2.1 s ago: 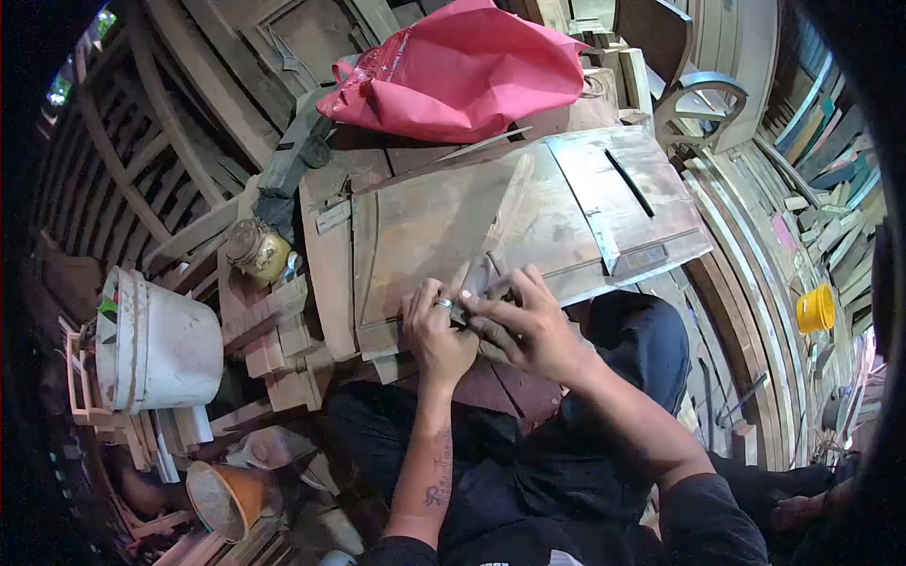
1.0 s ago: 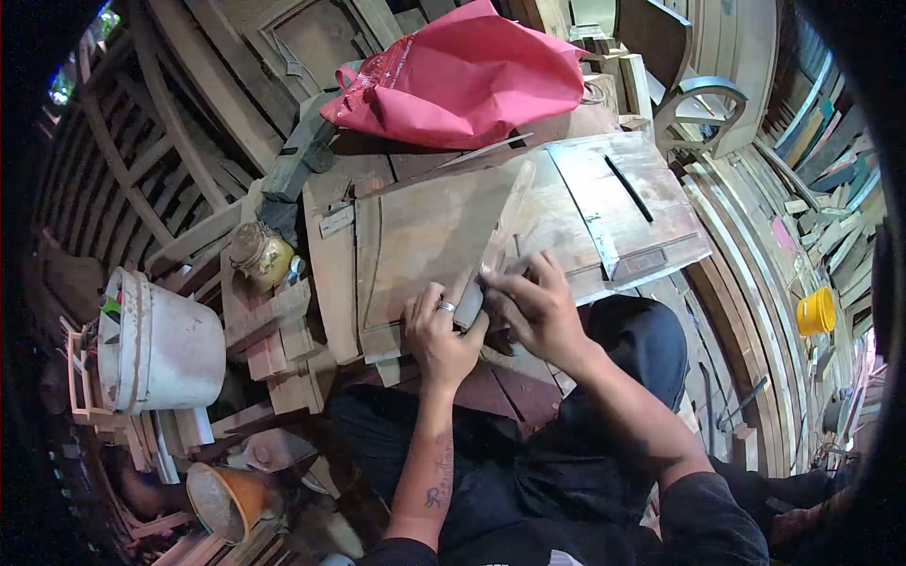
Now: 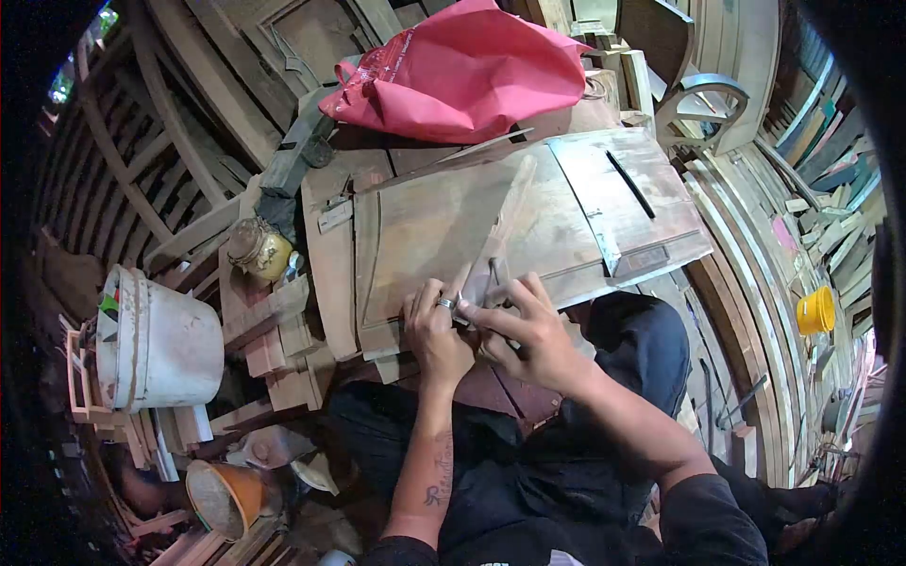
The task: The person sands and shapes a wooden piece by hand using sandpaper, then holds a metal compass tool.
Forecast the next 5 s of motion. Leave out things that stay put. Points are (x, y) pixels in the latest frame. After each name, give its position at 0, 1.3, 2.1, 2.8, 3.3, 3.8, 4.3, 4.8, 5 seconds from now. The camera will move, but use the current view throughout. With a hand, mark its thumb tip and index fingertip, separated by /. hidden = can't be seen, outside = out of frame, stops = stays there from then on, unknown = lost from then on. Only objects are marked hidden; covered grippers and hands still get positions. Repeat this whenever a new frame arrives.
small folded sandpaper: (470, 316) (483, 291) (487, 292) (471, 317) (488, 286) (488, 281) (488, 285) (477, 305) (486, 284)
right hand: (494, 334)/(470, 300) (496, 313)/(476, 285) (497, 313)/(478, 283) (489, 337)/(468, 309) (495, 307)/(480, 277) (500, 297)/(485, 268) (498, 303)/(485, 274) (489, 322)/(471, 294) (495, 306)/(479, 277)

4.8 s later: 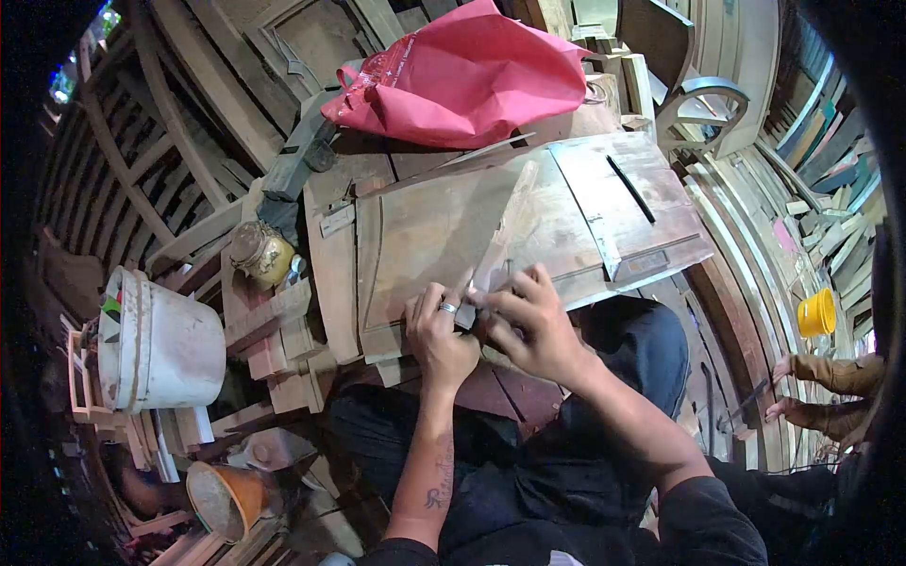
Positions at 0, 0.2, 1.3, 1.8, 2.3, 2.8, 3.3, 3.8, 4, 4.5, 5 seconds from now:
long shaped wooden piece: (500, 242) (498, 241) (502, 242) (505, 242) (510, 243) (511, 243) (513, 244) stops
small folded sandpaper: (481, 306) (490, 284) (486, 292) (493, 281) (491, 284) (492, 289) (505, 278) (514, 268) (499, 292) (513, 270) (515, 272)
left hand: (472, 313)/(467, 272) (471, 313)/(468, 273) (483, 312)/(469, 274) (486, 309)/(471, 281) (484, 311)/(472, 273) (489, 311)/(477, 276) (497, 309)/(480, 274) stops
right hand: (493, 322)/(475, 294) (498, 306)/(483, 277) (502, 311)/(481, 280) (508, 297)/(486, 265) (500, 295)/(488, 268) (505, 294)/(494, 271) (516, 282)/(505, 257) (517, 268)/(516, 252) (504, 298)/(502, 284) (517, 280)/(509, 260) (523, 277)/(518, 257)

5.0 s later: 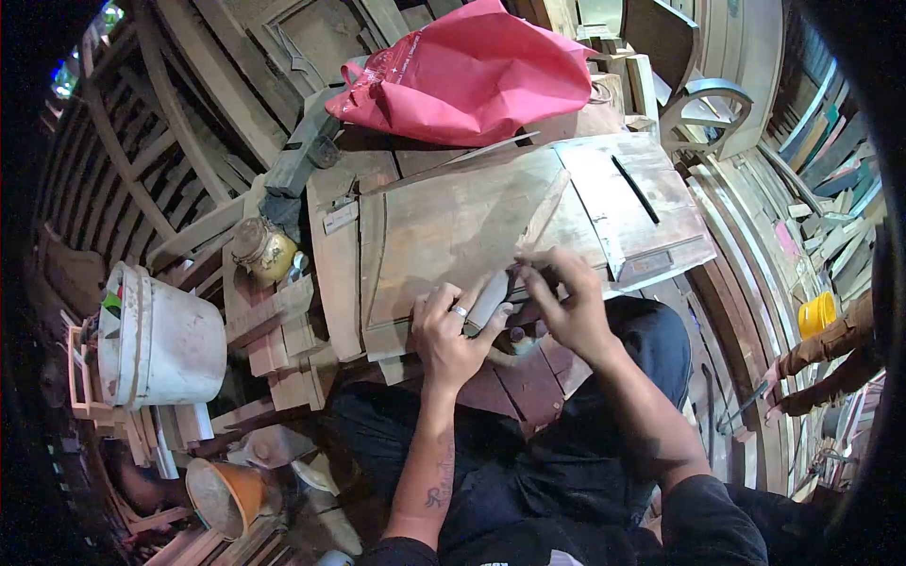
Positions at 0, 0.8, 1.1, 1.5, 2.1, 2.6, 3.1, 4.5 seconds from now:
small folded sandpaper: (520, 270) (495, 288) (495, 287) (493, 288) (493, 288) (492, 288) (509, 271) (514, 274)
right hand: (528, 276)/(523, 256) (504, 304)/(495, 260) (505, 308)/(493, 257) (501, 307)/(491, 255) (500, 304)/(489, 257) (506, 294)/(493, 265) (521, 276)/(512, 254) (525, 278)/(520, 256)

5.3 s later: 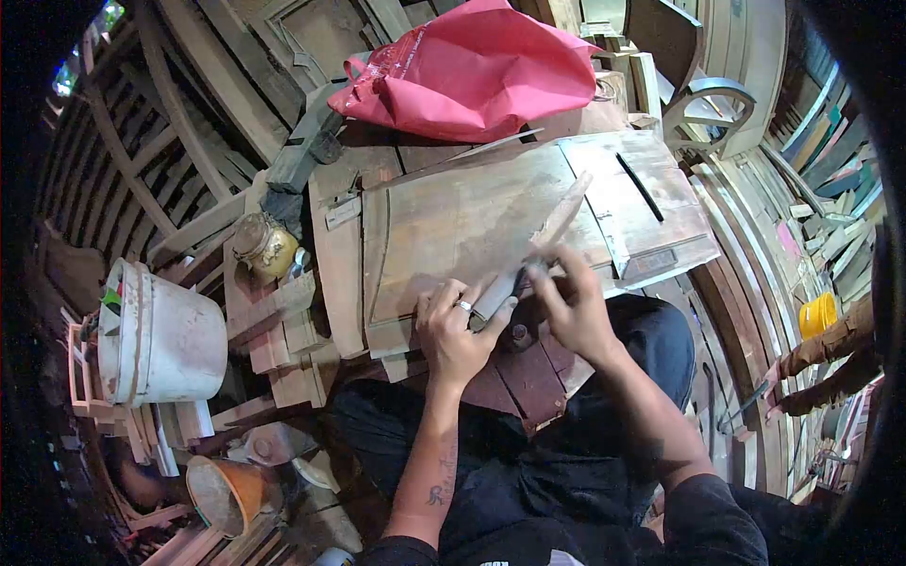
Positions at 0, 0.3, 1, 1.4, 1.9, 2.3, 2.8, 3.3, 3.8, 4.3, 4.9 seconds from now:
small folded sandpaper: (531, 267) (533, 271) (555, 251) (550, 255) (554, 256) (525, 280) (548, 255) (527, 270) (530, 267) (547, 253) (529, 277)
right hand: (531, 274)/(532, 260) (532, 277)/(537, 266) (553, 251)/(562, 245) (548, 262)/(550, 249) (555, 262)/(552, 245) (531, 285)/(526, 270) (550, 263)/(546, 246) (530, 273)/(526, 254) (531, 276)/(532, 256) (546, 264)/(544, 248) (533, 286)/(532, 270)

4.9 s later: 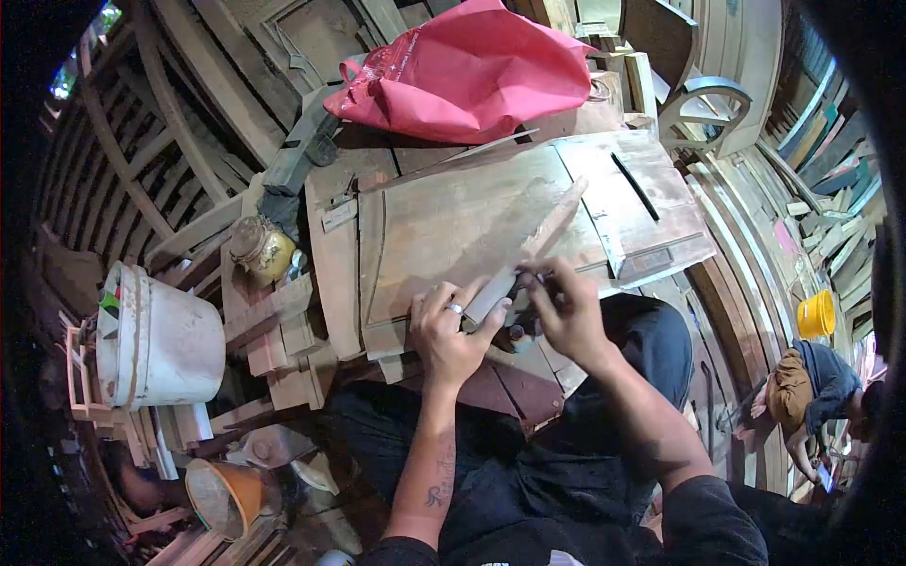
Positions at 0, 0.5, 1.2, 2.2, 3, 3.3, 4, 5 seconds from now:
small folded sandpaper: (525, 277) (520, 281) (543, 254) (516, 285) (542, 258) (547, 254) (513, 286) (526, 270)
right hand: (529, 286)/(527, 270) (527, 285)/(522, 266) (544, 265)/(541, 247) (525, 293)/(515, 273) (547, 270)/(543, 250) (544, 264)/(540, 248) (517, 293)/(515, 278) (530, 277)/(528, 264)

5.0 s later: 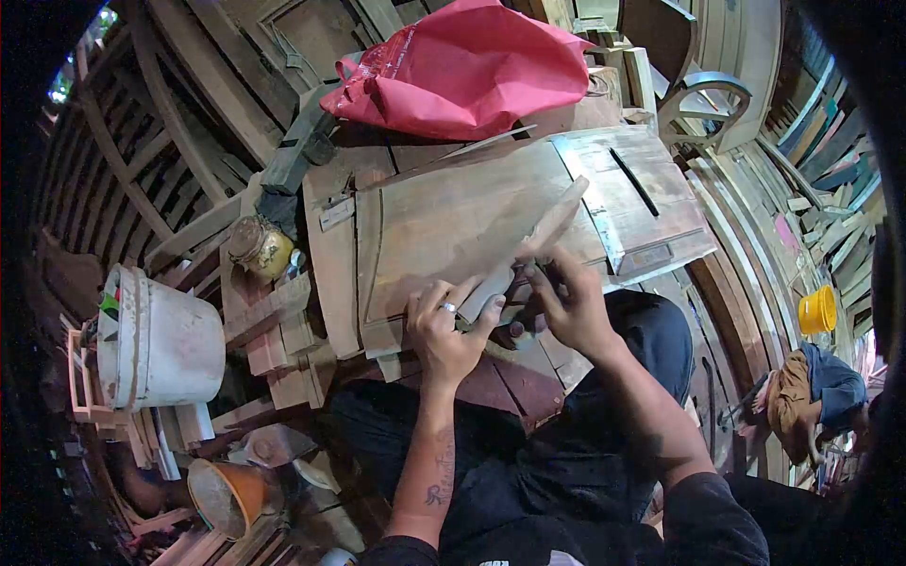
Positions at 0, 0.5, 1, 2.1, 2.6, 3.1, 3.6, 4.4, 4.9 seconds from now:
small folded sandpaper: (524, 267) (531, 254) (527, 263) (534, 254) (533, 260) (508, 289) stops
right hand: (528, 275)/(525, 261) (532, 263)/(529, 250) (530, 269)/(533, 253) (532, 264)/(532, 254) (535, 270)/(534, 256) (521, 291)/(517, 278) (521, 290)/(515, 275) (518, 300)/(509, 285) (518, 291)/(517, 276)

